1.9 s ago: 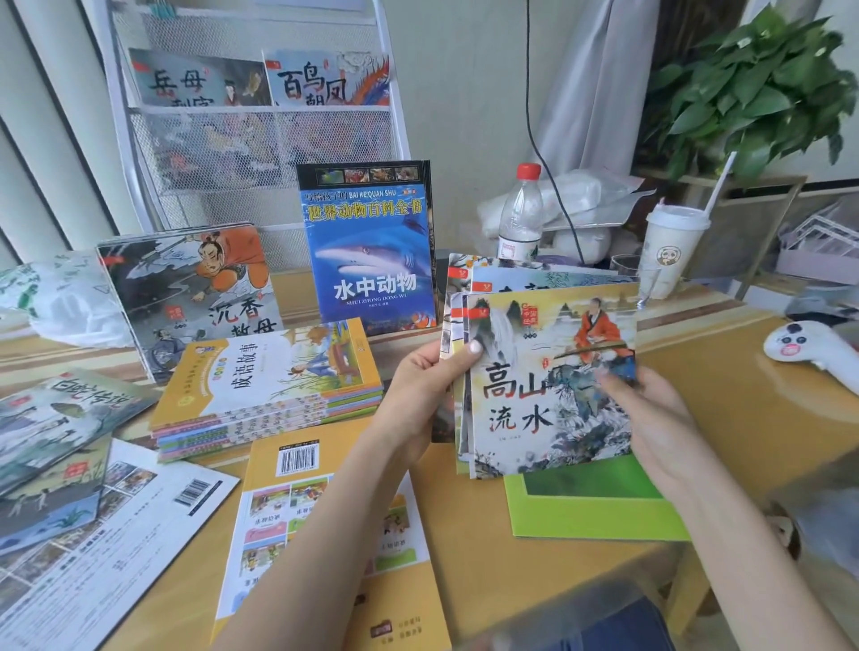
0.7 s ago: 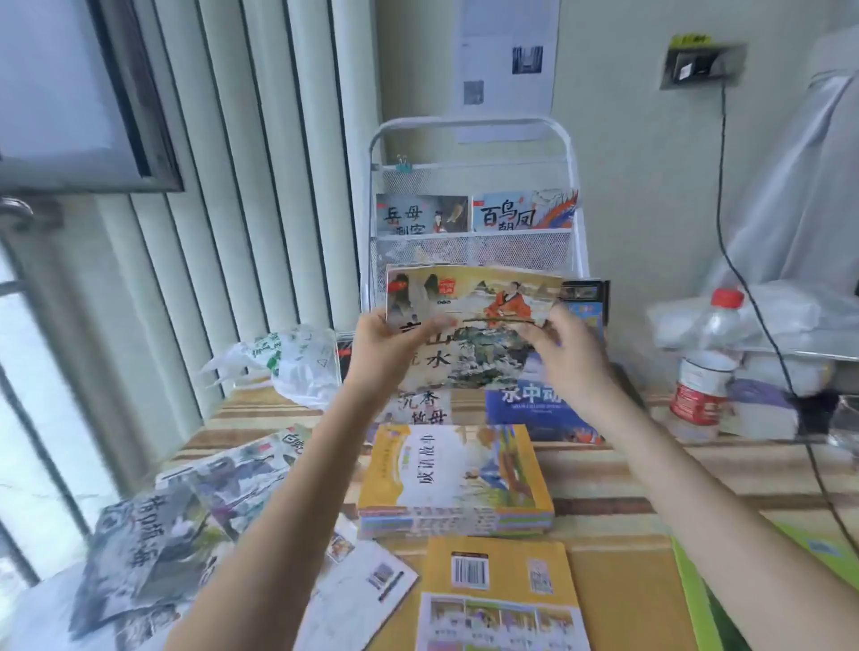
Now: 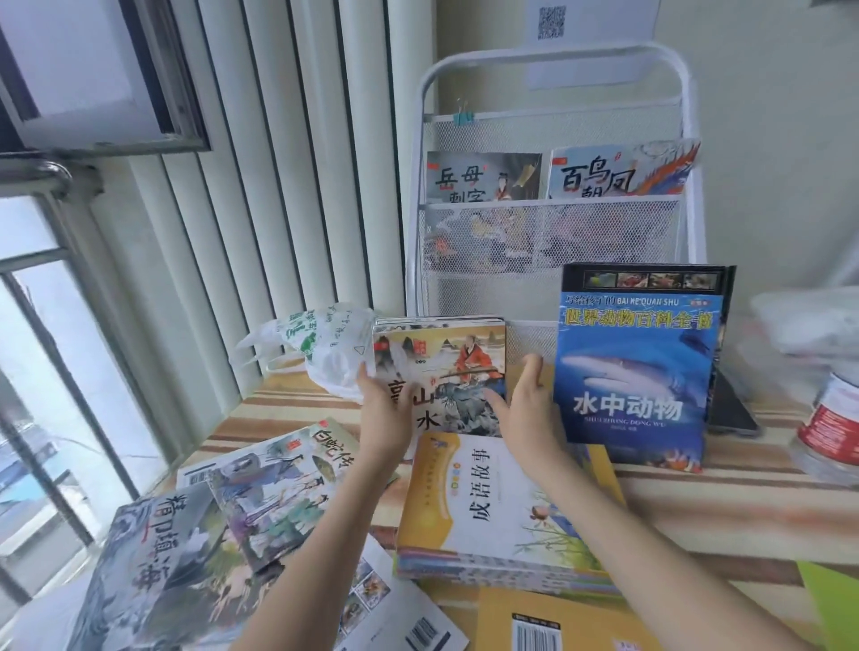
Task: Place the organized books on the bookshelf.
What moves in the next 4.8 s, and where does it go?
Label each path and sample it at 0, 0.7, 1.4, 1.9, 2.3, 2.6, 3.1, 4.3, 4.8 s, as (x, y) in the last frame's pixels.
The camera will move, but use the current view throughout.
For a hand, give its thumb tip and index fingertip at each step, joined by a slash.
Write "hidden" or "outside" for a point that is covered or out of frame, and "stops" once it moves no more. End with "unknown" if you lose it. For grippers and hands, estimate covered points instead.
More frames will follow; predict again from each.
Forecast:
green insect encyclopedia: (835, 607) (835, 607) outside outside (645, 357) (627, 362) (640, 362) stops
yellow idiom book 成语接龙: (557, 627) (557, 627) (557, 627) (557, 627) (557, 627) (557, 627) (557, 627) outside (599, 565)
stack of yellow idiom books: (503, 510) (503, 510) (503, 510) (503, 510) (503, 510) (503, 510) (535, 520) (550, 625) (550, 625)
left hand: (414, 384)/(381, 373) (620, 502)/(564, 426) outside/(800, 610) (734, 454)/(771, 470) (580, 352)/(573, 363) (547, 385)/(531, 394) (483, 434)/(482, 424) outside/(523, 639) unknown
right hand: (488, 383)/(521, 366) (643, 530)/(645, 490) outside outside (720, 344)/(741, 356) (684, 378)/(715, 372) (556, 488)/(547, 448) outside outside/(631, 642)

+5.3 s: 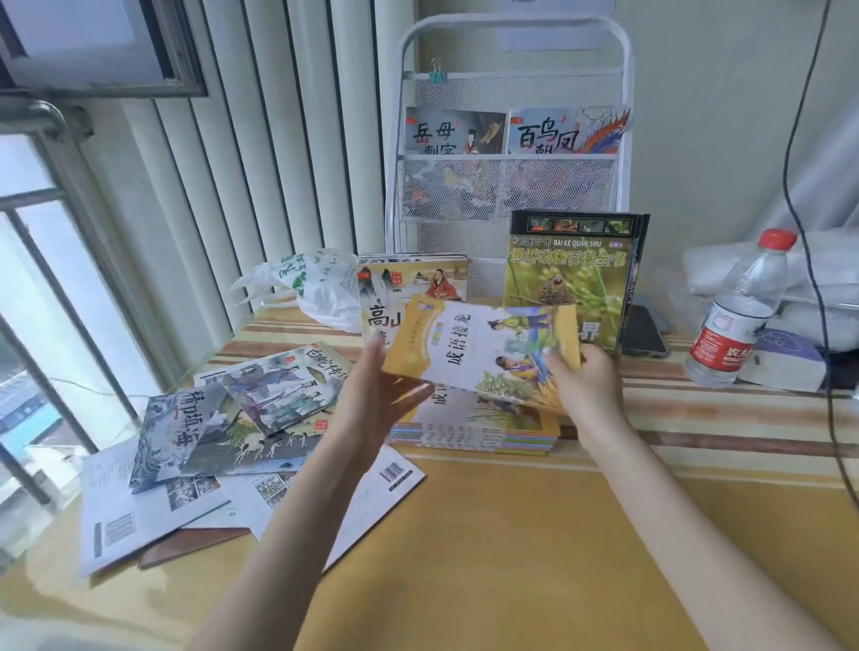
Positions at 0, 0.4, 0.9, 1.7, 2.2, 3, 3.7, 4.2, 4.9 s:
yellow idiom book 成语接龙: (483, 352) (456, 380) (466, 385) (514, 385) stops
stack of yellow idiom books: (476, 423) (476, 423) (467, 430) (519, 432) (497, 432) stops
green picture book 白蛇传说: (289, 385) (289, 385) (289, 385) (289, 385) (310, 376) (280, 422) (309, 432) (305, 417) (341, 410)
olive picture book with white figures: (262, 446) (262, 446) (262, 446) (262, 446) (262, 446) (262, 446) (250, 490) hidden hidden
blue-gray picture book 精卫填海: (179, 432) (179, 432) (179, 432) (179, 432) (179, 432) (179, 432) (179, 432) (179, 432) (219, 406)
left hand: (389, 330)/(421, 352) (395, 390)/(380, 381) (403, 372)/(391, 360) (473, 442)/(431, 364) (319, 395)/(291, 359) (196, 417)/(212, 416) (247, 452)/(228, 395) (235, 439)/(221, 386) (176, 435)/(136, 419)
right hand: (546, 346)/(548, 360) (512, 371)/(534, 375) (512, 374)/(532, 358) (559, 375)/(579, 350) (406, 393)/(391, 363) (298, 428)/(313, 429) (327, 432)/(295, 427) (317, 407)/(365, 345) (364, 385)/(386, 372)

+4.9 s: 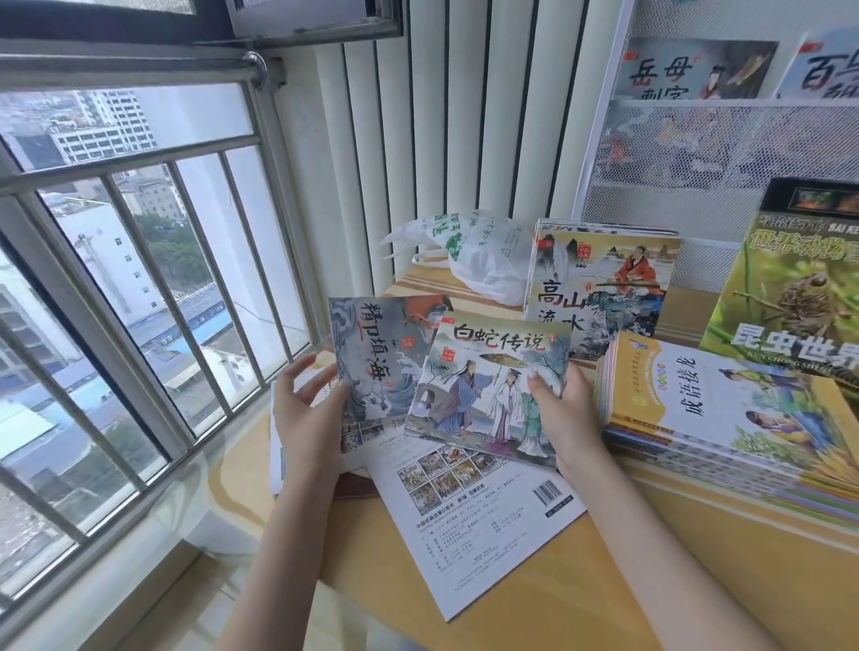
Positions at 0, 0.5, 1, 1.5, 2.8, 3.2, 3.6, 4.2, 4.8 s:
green picture book 白蛇传说: (490, 387) (471, 379) (482, 356) (490, 351) (636, 276) (645, 273) (658, 276) (652, 299) (652, 299)
blue-gray picture book 精卫填海: (383, 360) (386, 364) (384, 337) hidden hidden hidden hidden hidden hidden
elephant picture book 曹冲称象: (396, 327) (396, 327) (396, 327) (396, 327) (396, 327) (396, 327) (396, 327) (422, 352) (416, 335)
picture book 大禹治水: (308, 423) (308, 423) (308, 423) (308, 423) (308, 423) (308, 423) (308, 423) (341, 413) (349, 417)
left hand: (348, 381)/(317, 358) (425, 410)/(441, 382) (435, 413)/(439, 385) (426, 392)/(411, 361) (553, 310)/(540, 300) (555, 305)/(536, 301) (546, 306)/(534, 316) (356, 381)/(302, 380) (359, 393)/(300, 383)
right hand: (527, 367)/(547, 357) (513, 370)/(520, 374) (524, 369)/(551, 369) (527, 331)/(533, 323) (645, 328)/(670, 370) (648, 342)/(670, 388) (664, 316)/(658, 331) (459, 370)/(479, 340) (450, 356)/(467, 315)

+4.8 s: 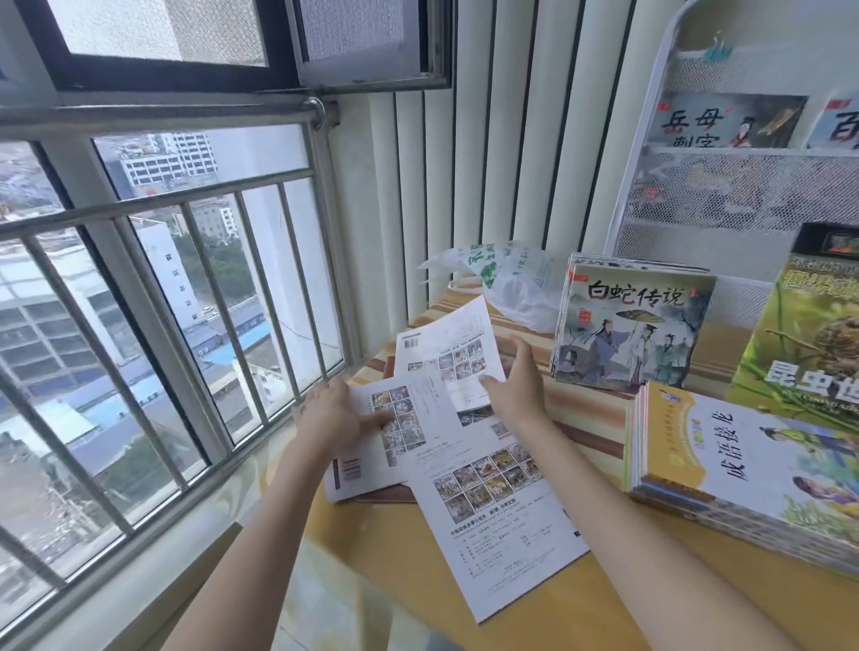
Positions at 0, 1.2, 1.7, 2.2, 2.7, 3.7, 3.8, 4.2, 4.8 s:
elephant picture book 曹冲称象: (454, 356) (552, 280) (576, 313) (513, 448) (506, 440) (515, 373) (559, 349) (572, 353) (627, 335)
picture book 大禹治水: (387, 430) (464, 353) (475, 434) hidden hidden hidden hidden hidden hidden
pale purple picture book 田螺姑娘: (499, 517) (499, 517) (499, 517) (499, 517) (499, 517) (499, 517) (499, 517) (506, 495) (420, 399)
left hand: (397, 407)/(343, 395) (461, 367)/(446, 360) (583, 460)/(526, 476) (438, 369)/(450, 347) (425, 381)/(428, 367) (436, 401)/(452, 401) (458, 428)/(447, 421) (472, 489)/(448, 418) (385, 369)/(380, 351)
right hand: (483, 377)/(501, 339) (588, 337)/(591, 322) (621, 362)/(624, 346) (563, 395)/(563, 390) (565, 408)/(555, 394) (560, 396)/(560, 391) (594, 383)/(591, 380) (603, 386)/(603, 393) (644, 388)/(645, 375)

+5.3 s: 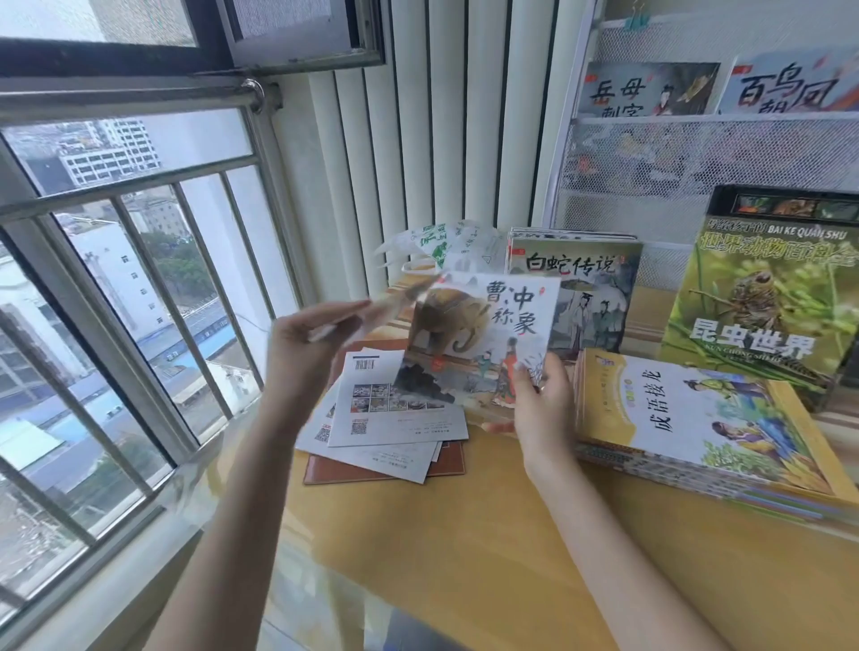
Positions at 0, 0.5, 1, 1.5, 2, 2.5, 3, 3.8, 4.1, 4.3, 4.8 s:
elephant picture book 曹冲称象: (481, 342) (471, 357) (520, 365) (531, 371) (436, 367) (436, 367) hidden hidden hidden hidden hidden
pale purple picture book 田螺姑娘: (376, 311) (418, 402) (454, 373) (449, 385) (514, 396) (500, 396) (487, 392) (491, 442) stops
bunch of picture books with 女娲补天 cover: (389, 413) (389, 413) (389, 413) (389, 413) (378, 423) (366, 414) (345, 353) (447, 367) (446, 356) (453, 352) (432, 363)
left hand: (360, 316)/(369, 293) (473, 474)/(482, 445) (456, 375)/(432, 324) (390, 355)/(380, 377) (391, 390)/(343, 379) (359, 399)/(322, 367) (312, 342)/(311, 324) (389, 361)/(409, 326) (378, 346)/(407, 352) (403, 363)/(411, 349) (393, 352)/(378, 350)
right hand: (519, 361)/(520, 352) (509, 387)/(490, 401) (519, 367)/(508, 375) (508, 361)/(525, 359) (450, 404)/(452, 360) (421, 424)/(425, 384) (417, 422)/(416, 390) (488, 368)/(478, 365) (486, 366)/(472, 357) (480, 367)/(477, 362) (480, 371)/(512, 358)

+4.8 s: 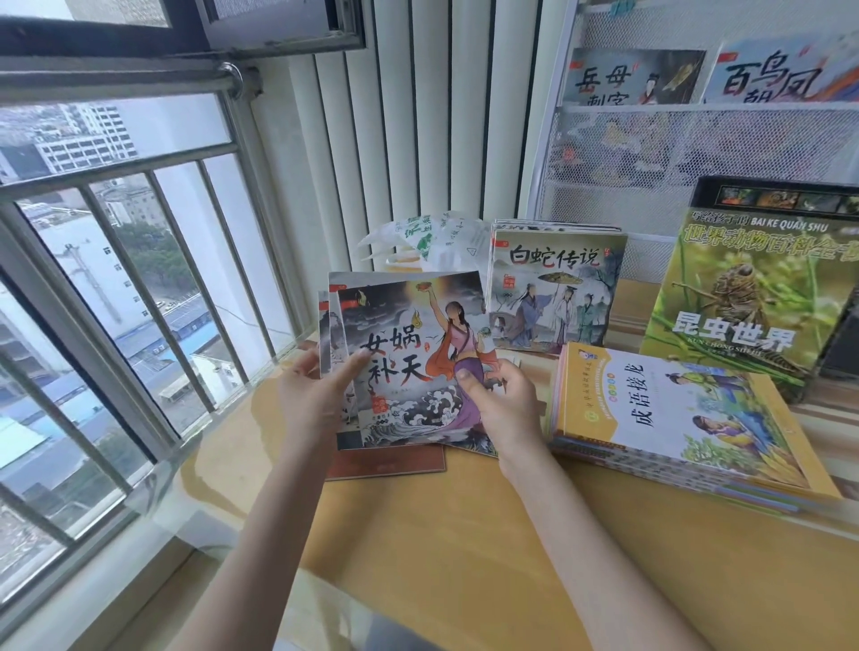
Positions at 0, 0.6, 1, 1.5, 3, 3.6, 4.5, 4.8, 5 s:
bunch of picture books with 女娲补天 cover: (409, 360) (440, 392) (429, 398) (422, 373) (560, 279) (550, 280) stops
brown lion and tiger encyclopedia: (383, 459) (383, 459) (383, 459) (383, 459) (383, 459) (373, 387) (439, 440) (614, 260) (799, 192)
left hand: (371, 348)/(356, 346) (418, 378)/(385, 341) (399, 363)/(387, 378) (389, 332)/(375, 299) (523, 269)/(485, 257) (375, 356)/(314, 344) (401, 387)/(423, 378) (471, 309)/(497, 277) (631, 255)/(636, 238)
right hand: (461, 366)/(495, 352) (485, 389)/(524, 353) (475, 383)/(500, 355) (498, 323)/(504, 314) (612, 273)/(607, 235) (397, 379)/(418, 357) (511, 361)/(499, 364) (634, 302)/(650, 265) (816, 244)/(855, 220)

